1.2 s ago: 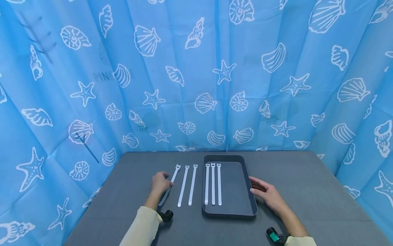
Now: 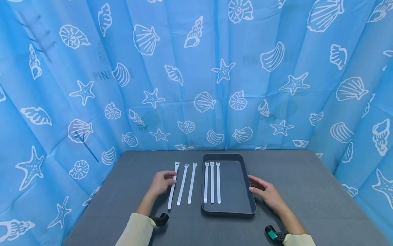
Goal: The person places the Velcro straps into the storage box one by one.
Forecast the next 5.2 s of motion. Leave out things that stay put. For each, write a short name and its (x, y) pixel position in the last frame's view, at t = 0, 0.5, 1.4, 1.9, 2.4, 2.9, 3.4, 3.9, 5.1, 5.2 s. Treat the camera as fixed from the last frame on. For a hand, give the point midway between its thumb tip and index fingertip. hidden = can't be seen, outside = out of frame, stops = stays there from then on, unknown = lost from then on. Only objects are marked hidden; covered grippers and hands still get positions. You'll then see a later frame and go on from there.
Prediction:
white Velcro strap: (173, 184) (182, 181) (205, 171) (217, 167) (227, 175) (231, 185) (231, 186) (232, 186) stops
left hand: (179, 178) (187, 173) (210, 163) (221, 161) (231, 169) (236, 179) (236, 180) stops

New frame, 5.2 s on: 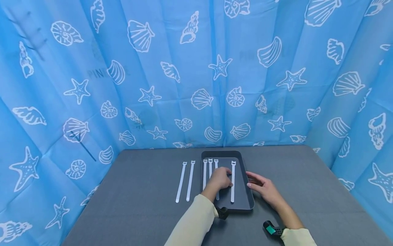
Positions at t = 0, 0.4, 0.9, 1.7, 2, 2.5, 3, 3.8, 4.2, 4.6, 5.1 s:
white Velcro strap: (233, 182) (238, 181) (242, 181) stops
left hand: (236, 179) (242, 178) (243, 178) (226, 165) (215, 167) (200, 171) (192, 173) (186, 176) (186, 175) (186, 175) (188, 173)

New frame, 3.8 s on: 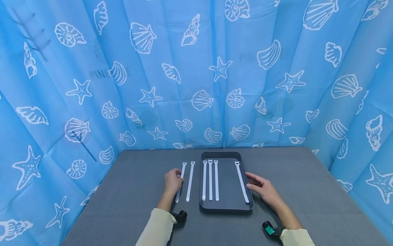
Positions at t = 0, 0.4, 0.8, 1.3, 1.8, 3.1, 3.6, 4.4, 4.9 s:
white Velcro strap: (181, 182) (181, 182) (179, 183) (178, 182) (191, 173) (226, 178) (231, 183) stops
left hand: (186, 176) (186, 175) (186, 176) (188, 173) (199, 164) (230, 168) (236, 174) (233, 179) (234, 181)

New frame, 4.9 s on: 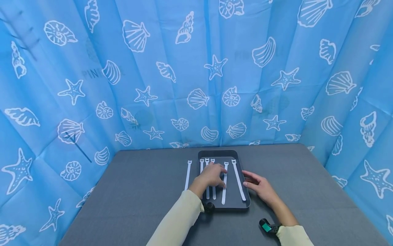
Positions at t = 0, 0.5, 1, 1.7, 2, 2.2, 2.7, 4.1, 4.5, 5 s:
left hand: (231, 179) (230, 182) (232, 180) (234, 178) (229, 167) (221, 162) (203, 160) (189, 172) (191, 173) (193, 174)

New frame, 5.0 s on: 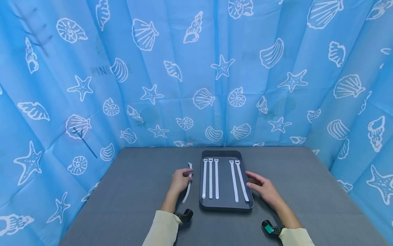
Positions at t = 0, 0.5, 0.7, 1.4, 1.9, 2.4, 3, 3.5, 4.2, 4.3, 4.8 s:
white Velcro strap: (189, 183) (197, 173) (202, 169) (221, 164) (229, 172) (233, 176) (231, 178) (230, 180) stops
left hand: (196, 173) (203, 163) (208, 160) (223, 157) (230, 166) (233, 171) (233, 173) (232, 176) (229, 173) (229, 174) (228, 178)

